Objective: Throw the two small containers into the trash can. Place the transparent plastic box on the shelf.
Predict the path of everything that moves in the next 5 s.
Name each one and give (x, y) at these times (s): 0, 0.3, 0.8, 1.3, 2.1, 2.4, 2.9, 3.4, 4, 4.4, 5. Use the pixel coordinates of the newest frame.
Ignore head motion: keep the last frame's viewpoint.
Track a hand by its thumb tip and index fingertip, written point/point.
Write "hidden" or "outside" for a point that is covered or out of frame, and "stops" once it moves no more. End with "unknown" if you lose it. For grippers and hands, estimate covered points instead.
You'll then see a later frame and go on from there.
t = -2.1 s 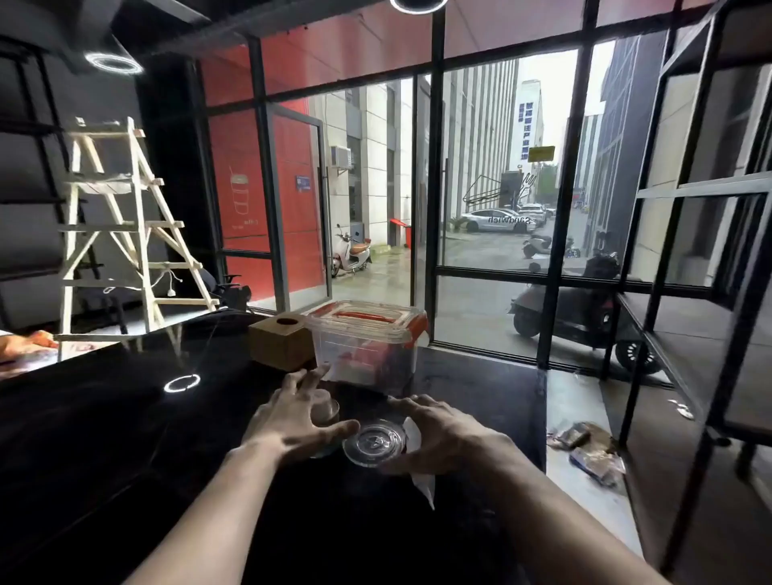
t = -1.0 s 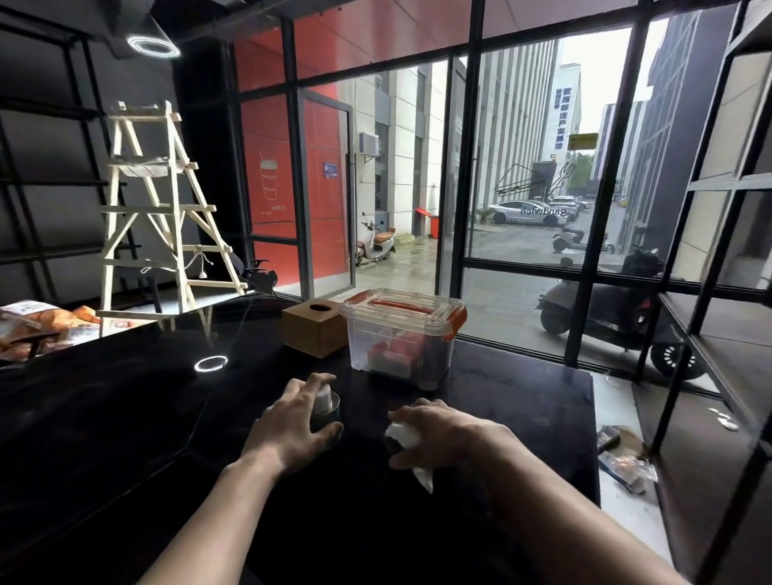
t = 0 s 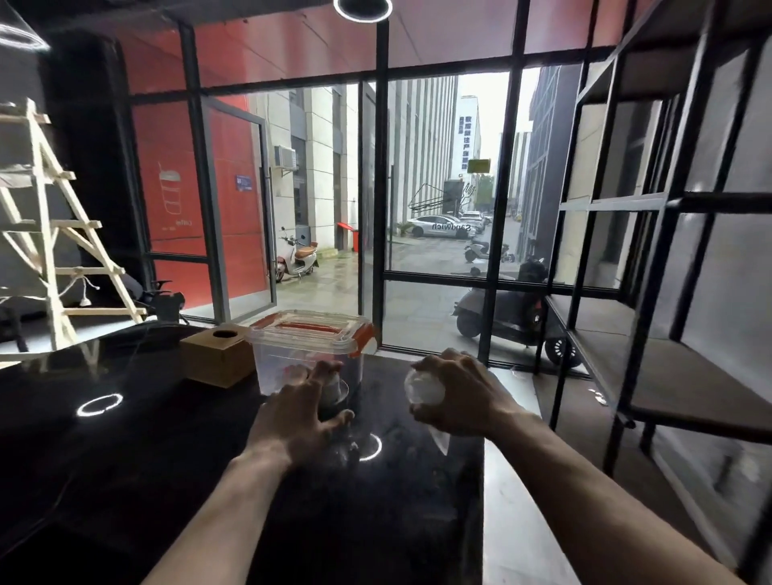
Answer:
small round cup with white top: (332, 390) (480, 404) (605, 439) (545, 526) outside outside hidden hidden hidden hidden hidden
small clear round container with white tissue: (425, 390) (560, 402) (656, 438) (586, 538) outside outside hidden hidden hidden hidden hidden
left hand: (354, 416)/(342, 362) (493, 426)/(473, 371) (611, 461)/(585, 408) (558, 545)/(535, 498) outside outside outside outside/(527, 547) (658, 493)/(603, 440) (571, 485)/(508, 407) (256, 398)/(214, 371)
right hand: (411, 414)/(414, 369) (550, 424)/(538, 380) (647, 459)/(625, 412) (581, 558)/(567, 514) outside outside outside outside/(572, 554) (669, 489)/(642, 440) (593, 480)/(566, 423) (356, 390)/(372, 367)

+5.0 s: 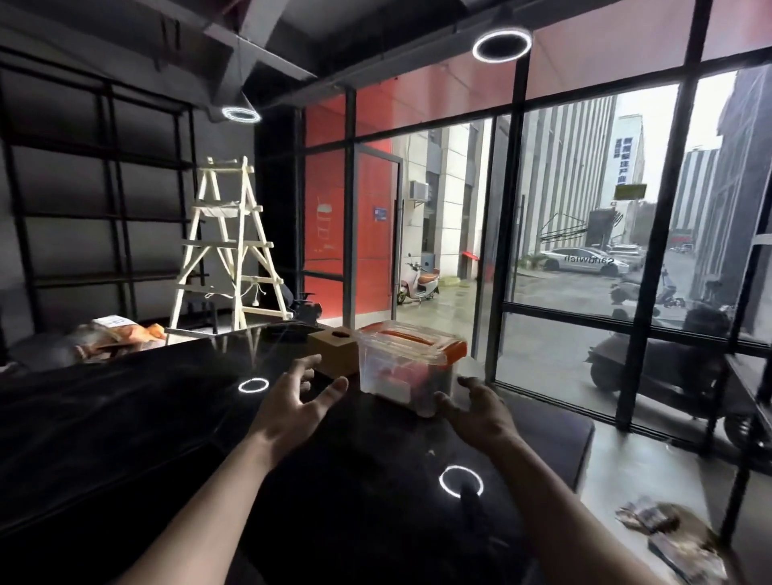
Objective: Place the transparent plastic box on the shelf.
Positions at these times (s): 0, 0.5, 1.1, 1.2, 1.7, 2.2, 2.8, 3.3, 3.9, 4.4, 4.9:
transparent plastic box with orange handle: (408, 367) (408, 367) (411, 369) (413, 368) (523, 405) outside outside outside outside (755, 380) (697, 343)
left hand: (347, 379)/(323, 354) (349, 318)/(345, 325) (373, 326)/(374, 323) (375, 326)/(375, 322) (468, 348)/(465, 334) outside outside outside outside (744, 351)/(711, 347) (684, 323)/(668, 321)
right hand: (435, 396)/(456, 381) (451, 332)/(464, 357) (434, 342)/(460, 345) (429, 344)/(463, 344) (574, 390)/(626, 392) outside unknown

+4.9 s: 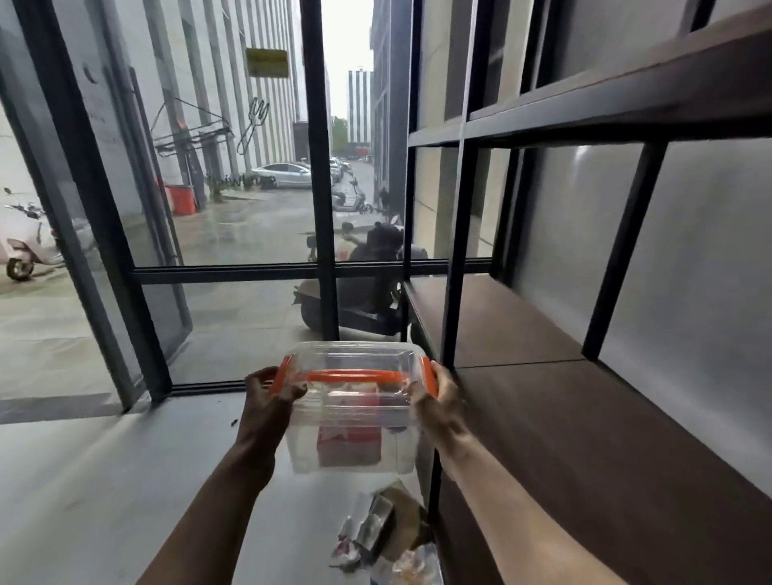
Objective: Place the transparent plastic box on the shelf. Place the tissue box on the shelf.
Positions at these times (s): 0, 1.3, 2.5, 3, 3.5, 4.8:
transparent plastic box with orange handle: (353, 405) (528, 395) (523, 404) stops
left hand: (313, 380)/(284, 368) (508, 365)/(512, 355) (513, 377)/(550, 355) (419, 510)/(513, 500) unknown
right hand: (410, 373)/(431, 355) (553, 398)/(567, 405) (526, 390)/(571, 389) (425, 577)/outside unknown

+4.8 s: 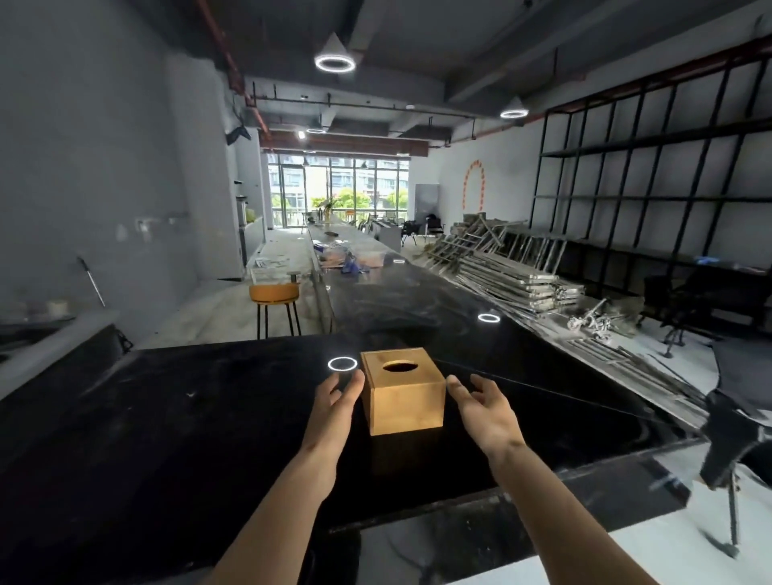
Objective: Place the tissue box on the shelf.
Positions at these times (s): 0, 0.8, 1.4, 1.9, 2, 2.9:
wooden tissue box: (403, 390) (369, 388) hidden hidden hidden hidden
left hand: (361, 371)/(338, 373) (341, 383)/(332, 370) unknown
right hand: (450, 374)/(469, 376) (398, 358)/(400, 364) unknown

